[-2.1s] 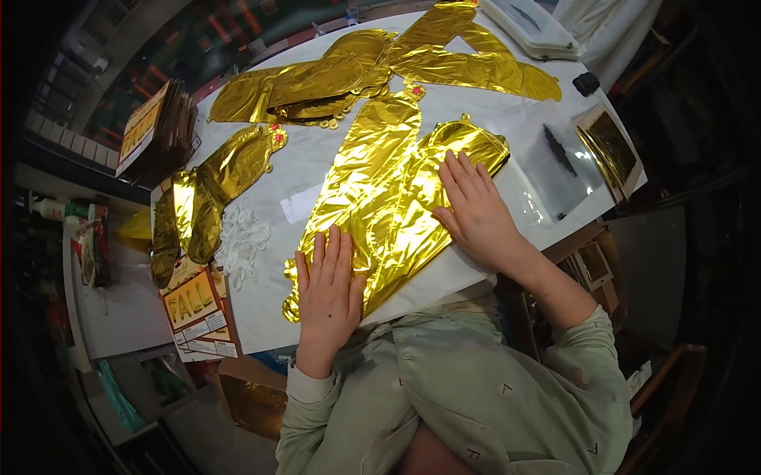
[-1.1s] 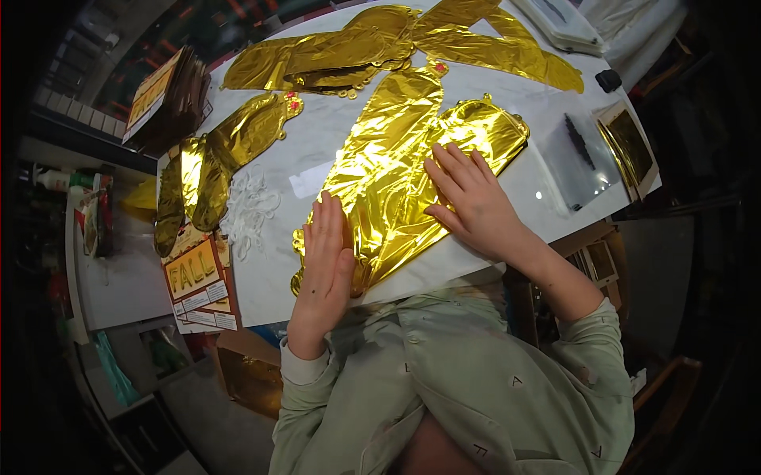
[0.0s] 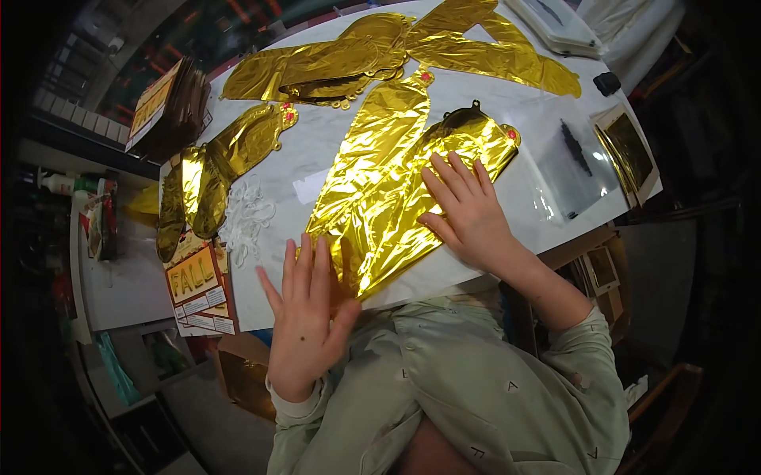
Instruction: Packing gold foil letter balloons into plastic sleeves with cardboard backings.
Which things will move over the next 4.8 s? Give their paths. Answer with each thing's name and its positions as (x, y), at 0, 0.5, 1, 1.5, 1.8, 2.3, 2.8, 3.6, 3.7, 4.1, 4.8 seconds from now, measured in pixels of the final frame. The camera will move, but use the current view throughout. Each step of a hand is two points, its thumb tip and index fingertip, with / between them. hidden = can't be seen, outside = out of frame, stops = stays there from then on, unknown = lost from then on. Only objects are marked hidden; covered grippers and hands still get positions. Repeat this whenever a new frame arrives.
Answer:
left hand: (352, 298)/(315, 240) (308, 231)/(317, 192) (296, 217)/(313, 176) (355, 275)/(354, 227) (410, 309)/(409, 255) (409, 296)/(394, 237) unknown

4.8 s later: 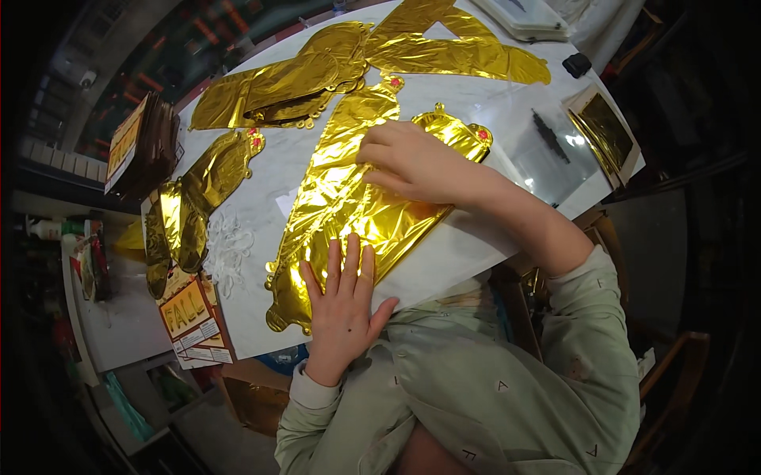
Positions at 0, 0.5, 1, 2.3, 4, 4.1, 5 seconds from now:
gold foil letter balloon bundle: (369, 199) (370, 198) (369, 200) (359, 215) stops
left hand: (393, 299)/(365, 245) (394, 298)/(365, 245) (331, 288)/(323, 241) (358, 308)/(325, 289) (308, 304)/(290, 269) (311, 304)/(293, 268) (352, 316)/(306, 270)
right hand: (370, 180)/(365, 162) (408, 219)/(397, 170) (415, 211)/(398, 165) (422, 203)/(400, 169) (380, 293)/(360, 244) (374, 289)/(361, 236) (369, 303)/(367, 234)

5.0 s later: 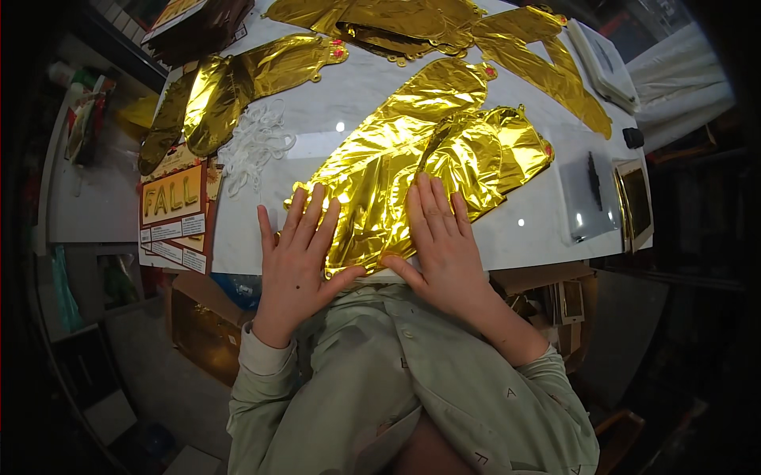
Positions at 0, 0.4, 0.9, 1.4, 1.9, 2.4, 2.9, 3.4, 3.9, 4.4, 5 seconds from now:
gold foil letter balloon bundle: (413, 170) (417, 164) (429, 166) (425, 165) (431, 165) (417, 170) (414, 177) (418, 176) (415, 177) (414, 178) (406, 181)
right hand: (385, 260)/(415, 189) (381, 258)/(415, 189) (411, 243)/(429, 180) (421, 136)/(426, 126) (418, 144)/(425, 136) (413, 152)/(412, 142) (416, 163)/(416, 150) (445, 140)/(440, 125) (458, 147)/(456, 137) (426, 214)/(409, 171) (434, 240)/(433, 201)

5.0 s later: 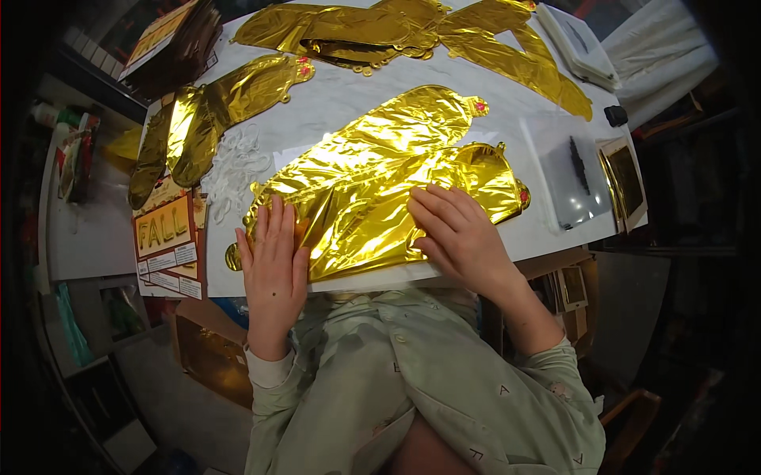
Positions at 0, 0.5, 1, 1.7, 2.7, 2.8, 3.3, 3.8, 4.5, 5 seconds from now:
gold foil letter balloon bundle: (383, 190) (374, 193) (375, 192) (392, 192) (371, 195) (368, 199) (377, 203) (384, 201) stops
left hand: (298, 248)/(287, 205) (265, 250)/(254, 209) (266, 252)/(254, 214) (414, 285)/(421, 231) (289, 279)/(288, 271) (283, 274)/(282, 266) (337, 262)/(324, 214) (356, 237)/(329, 191) (330, 243)/(326, 193) (334, 250)/(326, 195)
right hand: (417, 245)/(412, 206) (423, 241)/(417, 199) (429, 231)/(431, 192) (477, 190)/(470, 161) (430, 229)/(431, 216) (447, 264)/(445, 259) (492, 310)/(475, 281) (478, 311)/(476, 306) (464, 226)/(455, 214) (426, 180)/(426, 148)

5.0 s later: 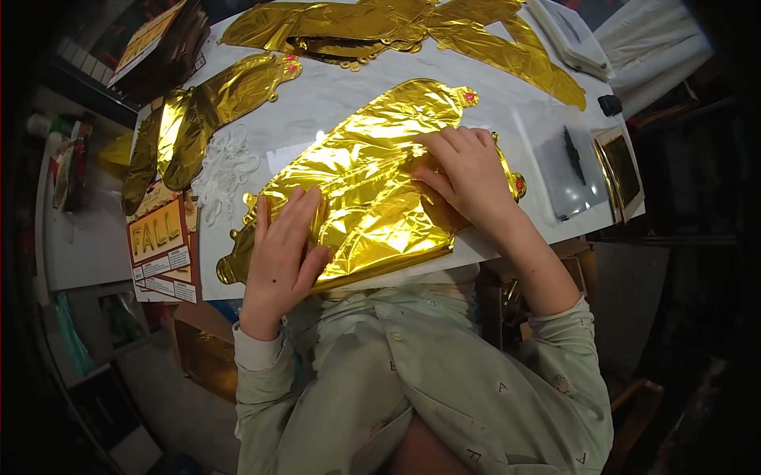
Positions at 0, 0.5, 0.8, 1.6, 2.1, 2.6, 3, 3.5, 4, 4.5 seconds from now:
left hand: (327, 248)/(317, 192) (333, 253)/(323, 201) (331, 250)/(322, 201) (336, 258)/(323, 203) (328, 254)/(318, 204) (319, 298)/(310, 284) (308, 282)/(302, 274) (383, 275)/(383, 222) unknown
right hand: (419, 174)/(417, 141) (457, 235)/(461, 218) (445, 240)/(451, 223) (436, 280)/(422, 244) (417, 236)/(419, 180) unknown

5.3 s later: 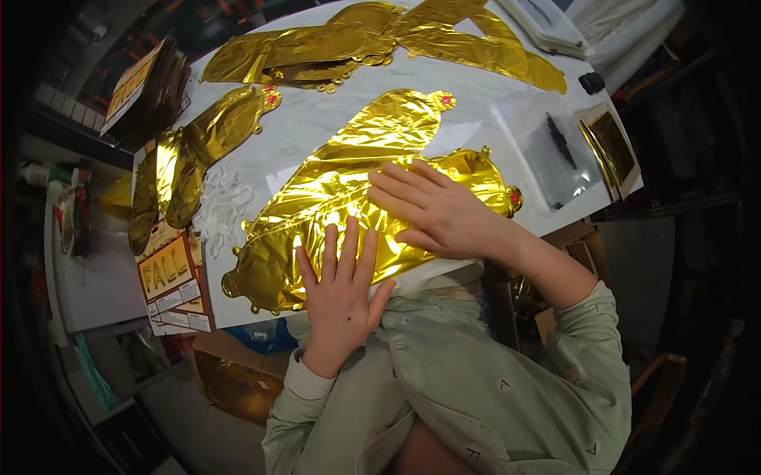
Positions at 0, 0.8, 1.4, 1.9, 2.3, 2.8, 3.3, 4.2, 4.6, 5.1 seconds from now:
gold foil letter balloon bundle: (371, 204) (371, 205) (364, 205) (352, 210) (347, 212) (348, 211) (341, 214) stops
left hand: (390, 280)/(369, 232) (392, 280)/(373, 232) (396, 279)/(376, 230) (399, 277)/(380, 224) (398, 276)/(379, 230) (399, 276)/(381, 227) (392, 288)/(371, 255) (367, 304)/(372, 293) (272, 290)/(267, 262) (280, 265)/(282, 241)
right hand: (398, 240)/(371, 189) (423, 179)/(418, 154) (389, 139)/(375, 117) (329, 209)/(329, 192) (326, 225)/(330, 205) (341, 212)/(333, 194) (331, 214)/(320, 197) (337, 208)/(331, 191) (338, 212)/(323, 201) (378, 242)/(358, 236)

